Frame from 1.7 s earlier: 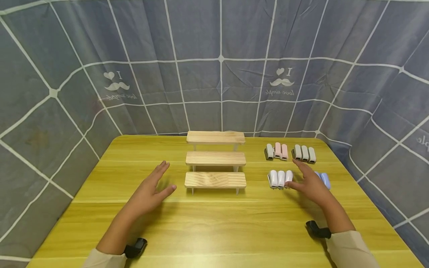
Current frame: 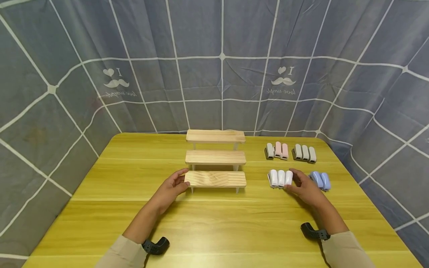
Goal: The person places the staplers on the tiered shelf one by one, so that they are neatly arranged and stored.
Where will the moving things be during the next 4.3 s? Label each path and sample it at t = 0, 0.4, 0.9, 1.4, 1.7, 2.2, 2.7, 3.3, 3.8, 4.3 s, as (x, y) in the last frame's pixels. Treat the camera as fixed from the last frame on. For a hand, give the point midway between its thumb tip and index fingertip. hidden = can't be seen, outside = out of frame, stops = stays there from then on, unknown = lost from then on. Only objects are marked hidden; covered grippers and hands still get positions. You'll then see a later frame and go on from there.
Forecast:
white mini stapler: (288, 178) (289, 178) (288, 178) (289, 178) (289, 177) (291, 173) (287, 163) (265, 151) (246, 143) (242, 137)
right hand: (286, 177) (286, 177) (286, 178) (287, 177) (288, 176) (289, 172) (285, 161) (263, 150) (243, 143) (239, 136)

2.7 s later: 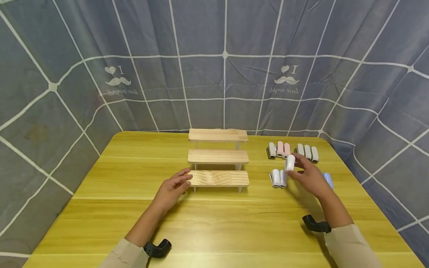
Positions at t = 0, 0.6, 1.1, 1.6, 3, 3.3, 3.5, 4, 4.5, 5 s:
white mini stapler: (290, 163) (267, 151) (249, 143) (245, 137) (211, 130) (204, 129) (200, 128) (196, 128) stops
right hand: (288, 161) (265, 150) (246, 142) (241, 136) (206, 130) (200, 129) (196, 128) stops

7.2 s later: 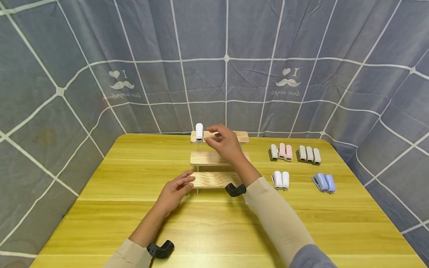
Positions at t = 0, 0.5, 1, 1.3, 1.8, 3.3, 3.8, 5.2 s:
right hand: (204, 135) (222, 146) (257, 160) (272, 165) (285, 170) (282, 179) stops

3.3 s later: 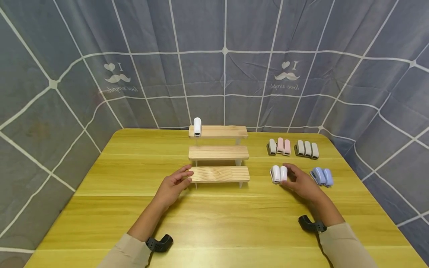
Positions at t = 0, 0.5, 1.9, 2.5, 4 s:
white mini stapler: (284, 173) (284, 173) (284, 173) (284, 164) (254, 144)
right hand: (281, 173) (280, 174) (280, 172) (281, 162) (251, 144)

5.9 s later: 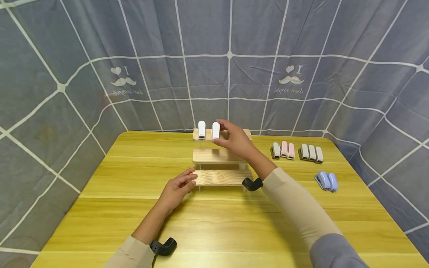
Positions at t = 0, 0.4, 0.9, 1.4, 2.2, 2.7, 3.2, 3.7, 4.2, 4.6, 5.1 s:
right hand: (211, 130) (209, 128) (208, 128) (209, 128) (210, 127) (214, 125) (226, 126) (255, 142) (274, 162) (278, 171) (277, 176)

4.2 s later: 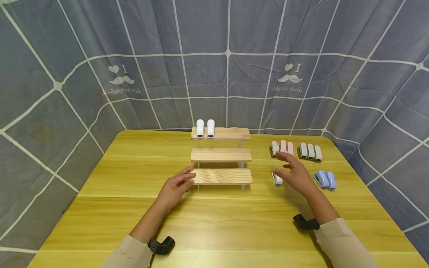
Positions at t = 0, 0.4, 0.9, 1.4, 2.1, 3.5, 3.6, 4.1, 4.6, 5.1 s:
white mini stapler: (278, 179) (278, 179) (278, 176) (278, 176) (277, 175) (267, 158) (265, 156) (254, 143) (239, 132) (232, 125)
right hand: (272, 161) (277, 170) (275, 175) (275, 175) (275, 174) (265, 157) (263, 155) (252, 143) (239, 132) (231, 126)

